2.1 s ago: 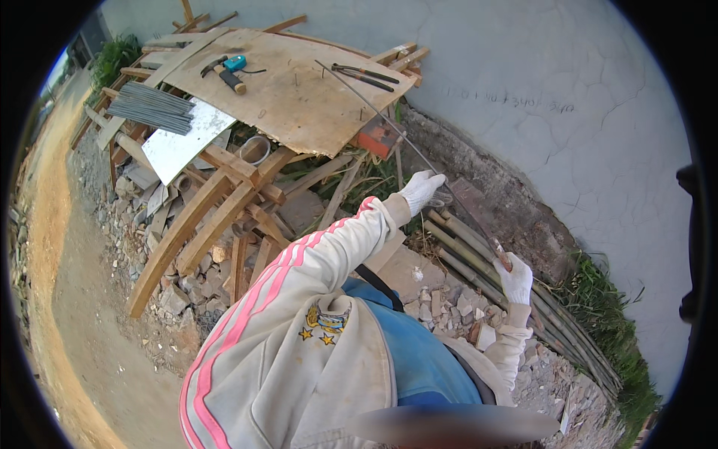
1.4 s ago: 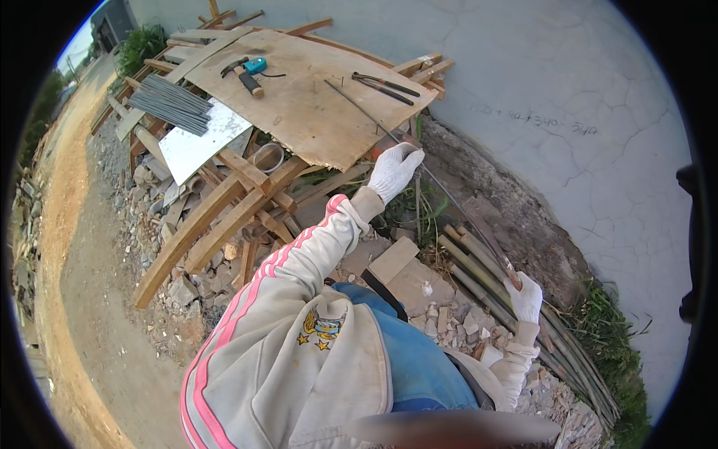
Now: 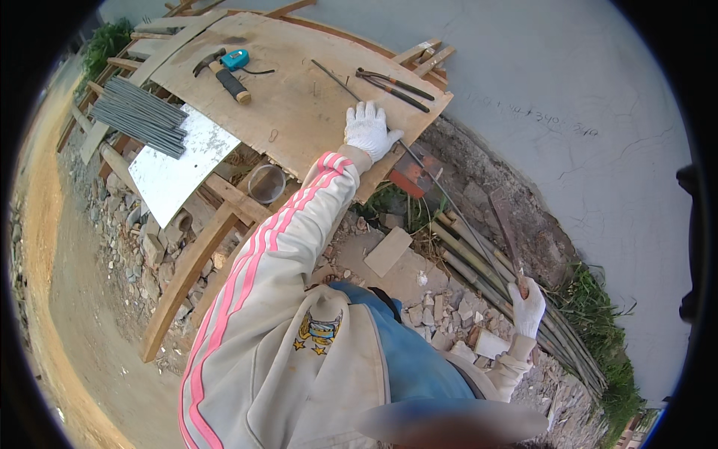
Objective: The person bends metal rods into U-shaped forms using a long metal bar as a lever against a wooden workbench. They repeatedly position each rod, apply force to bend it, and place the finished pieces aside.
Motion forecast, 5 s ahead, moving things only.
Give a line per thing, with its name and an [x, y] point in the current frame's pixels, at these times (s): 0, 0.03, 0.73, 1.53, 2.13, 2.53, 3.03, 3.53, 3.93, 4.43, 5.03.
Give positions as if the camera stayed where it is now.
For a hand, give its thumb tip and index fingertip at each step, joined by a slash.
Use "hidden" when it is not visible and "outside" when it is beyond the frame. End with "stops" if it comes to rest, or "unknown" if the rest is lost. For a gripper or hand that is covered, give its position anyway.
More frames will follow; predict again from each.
thin gray steel rod: [417, 161] [416, 161] [420, 176] [413, 174] [418, 179] [426, 180] [432, 185] [412, 208] [418, 196] [421, 193] [412, 199]
long rusty metal bending bar: [517, 265] [521, 266] [487, 207] [476, 180] [477, 186] [479, 183] [482, 199] [463, 241] [464, 246] [455, 254] [443, 270]
left hand: [400, 134]/[380, 113] [399, 133]/[378, 111] [388, 128]/[358, 103] [384, 129]/[355, 103] [385, 119]/[357, 99] [492, 267]/[486, 271] [474, 308]/[475, 323] [339, 302]/[348, 300] [339, 307]/[349, 301] [338, 305]/[344, 294] [302, 268]/[306, 251]
right hand: [511, 289]/[519, 282] [512, 288]/[520, 282] [503, 223]/[508, 225] [488, 183]/[493, 189] [487, 191]/[492, 194] [488, 189]/[490, 189] [489, 206]/[492, 209] [465, 253]/[471, 260] [478, 329]/[474, 334] [467, 330]/[470, 331] [438, 346]/[443, 350]

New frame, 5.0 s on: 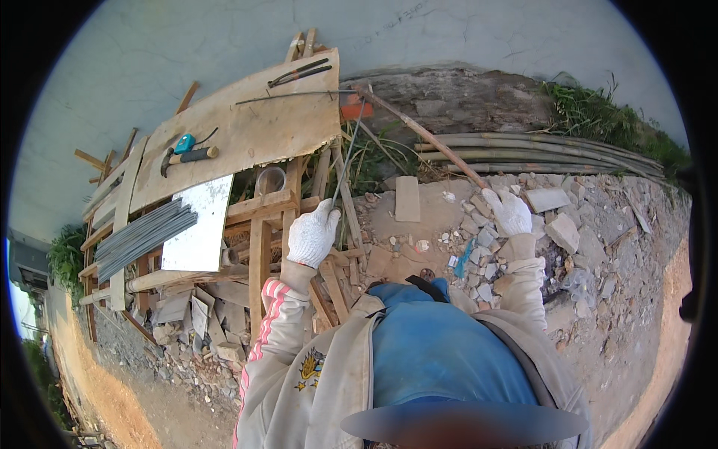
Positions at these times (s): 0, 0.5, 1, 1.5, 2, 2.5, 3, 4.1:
thin gray steel rod: [362, 106] [353, 110] [356, 100] [344, 15] outside [287, 54] [338, 91] [339, 99]
long rusty metal bending bar: [435, 143] [431, 159] [429, 147] [447, 86] [420, 19] [419, 42] [421, 64] [422, 77]
left hand: [339, 212]/[332, 201] [306, 196]/[304, 185] [324, 209]/[326, 207] [319, 203]/[316, 194] [199, 293]/[203, 279] [262, 238]/[261, 230] [327, 216]/[320, 211] [301, 211]/[296, 218]
right hand: [486, 193]/[495, 199] [462, 215]/[474, 222] [474, 211]/[489, 219] [454, 191]/[459, 198] [412, 93]/[413, 87] [433, 97]/[439, 103] [453, 99]/[464, 104] [457, 111]/[468, 114]

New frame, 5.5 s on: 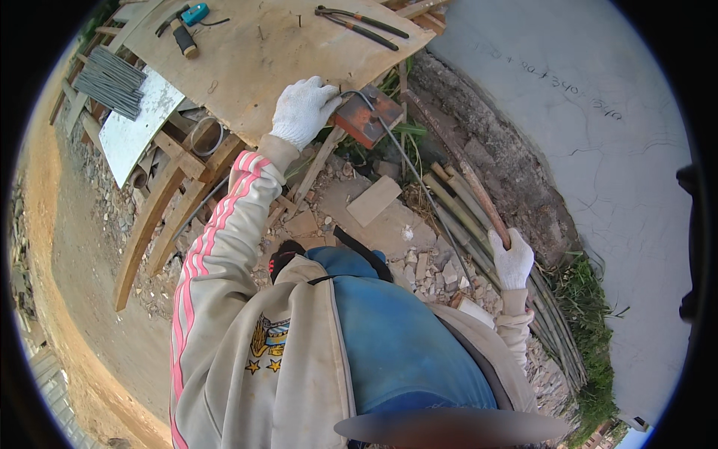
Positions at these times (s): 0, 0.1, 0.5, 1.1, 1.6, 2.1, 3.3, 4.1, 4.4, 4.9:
long rusty metal bending bar: [471, 178] [463, 180] [467, 154] [465, 149] [472, 147] [463, 183] [443, 224] [413, 226] [409, 233] [391, 241]
left hand: [338, 102]/[333, 96] [338, 100]/[333, 94] [338, 101]/[333, 95] [337, 101]/[333, 94] [339, 98]/[335, 92] [347, 96]/[341, 89] [327, 241]/[340, 237] [293, 215]/[295, 223] [293, 206]/[296, 204] [289, 186]/[298, 181]
right hand: [492, 233]/[506, 241] [492, 228]/[507, 235] [511, 179]/[525, 180] [509, 165]/[521, 165] [516, 169]/[523, 168] [490, 231]/[499, 236] [440, 270]/[455, 292] [401, 283]/[413, 304] [391, 282]/[404, 302] [375, 282]/[388, 301]

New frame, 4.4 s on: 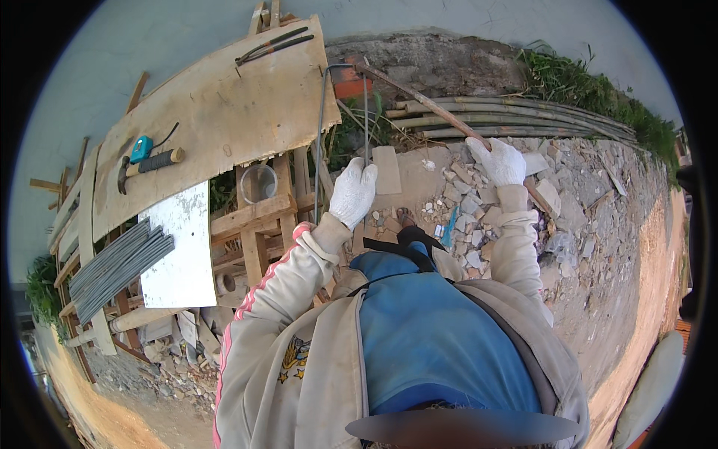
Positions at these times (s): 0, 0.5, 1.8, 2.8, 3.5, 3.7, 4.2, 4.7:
thin gray steel rod: [330, 67] [331, 69] [289, 19] [253, 77] [230, 88] [222, 100] [224, 98] [230, 91]
long rusty metal bending bar: [442, 112] [441, 121] [404, 70] [345, 47] [325, 48] [347, 45] [413, 72] [405, 52]
left hand: [369, 165]/[367, 169] [351, 160]/[350, 158] [326, 66]/[333, 63] [315, 83]/[300, 92] [271, 83]/[235, 90] [279, 86]/[233, 92] [282, 84]/[235, 87] [287, 74]/[241, 80]
right hand: [469, 144]/[488, 154] [464, 149]/[482, 161] [398, 123]/[382, 118] [381, 76]/[390, 80] [361, 75]/[371, 81] [385, 71]/[390, 74] [457, 71]/[466, 66] [431, 36]/[433, 30]

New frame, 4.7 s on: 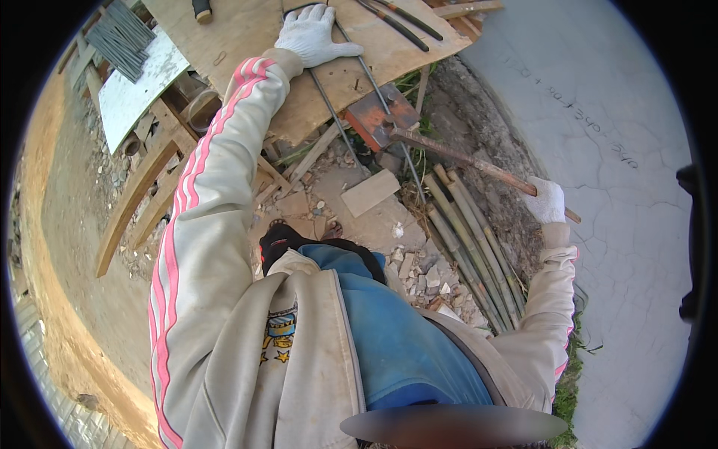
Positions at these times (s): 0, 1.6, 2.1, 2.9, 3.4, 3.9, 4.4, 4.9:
thin gray steel rod: [303, 8] [339, 27] [342, 30] [338, 23] [306, 7] [300, 9] [308, 4] [315, 5]
long rusty metal bending bar: [485, 166] [478, 162] [489, 163] [484, 159] [478, 165] [466, 188] [451, 216] [431, 234]
left hand: [360, 49]/[332, 8] [361, 48]/[335, 10] [362, 47]/[332, 12] [357, 47]/[328, 9] [361, 48]/[335, 11] [362, 50]/[337, 3] [366, 48]/[338, 6] [374, 53]/[345, 7]
right hand: [520, 191]/[529, 191] [513, 189]/[520, 188] [526, 186]/[532, 183] [518, 179]/[527, 179] [512, 191]/[520, 193] [496, 234]/[503, 236] [460, 270]/[466, 276] [422, 286]/[431, 303]

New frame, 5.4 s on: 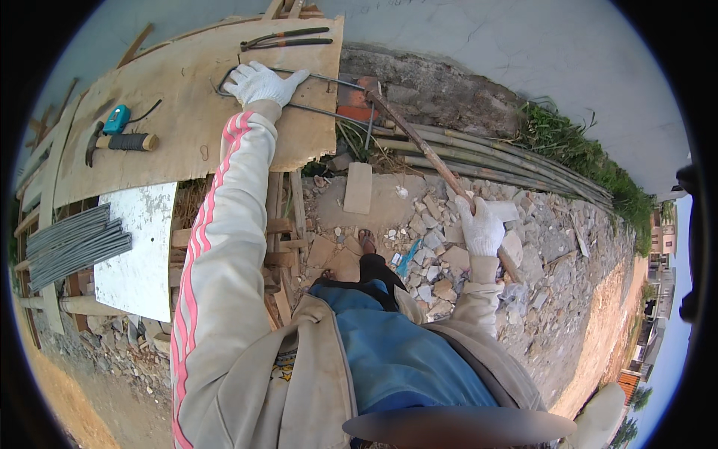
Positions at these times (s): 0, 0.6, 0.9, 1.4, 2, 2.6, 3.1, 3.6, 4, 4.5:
thin gray steel rod: [227, 76] [229, 75] [231, 73] [229, 75] [223, 83] [232, 44] [229, 76] stops
long rusty metal bending bar: [439, 163] [437, 160] [434, 169] [426, 169] [419, 149] [415, 77] [387, 92] [391, 99] [409, 101] [447, 109]
left hand: [303, 73]/[248, 62] [302, 74]/[247, 61] [304, 73]/[250, 59] [301, 74]/[249, 62] [291, 82]/[278, 75] [277, 63]/[272, 55] [276, 107]/[263, 101] [297, 86]/[262, 82] [304, 89]/[255, 79] [306, 89]/[257, 77]
right hand: [460, 200]/[473, 209] [496, 241]/[497, 241] [483, 256]/[486, 263] [473, 262]/[480, 272] [412, 168]/[414, 168] [399, 93]/[399, 100] [376, 104]/[377, 108] [377, 109]/[376, 112] [410, 112]/[409, 111] [452, 111]/[459, 111]

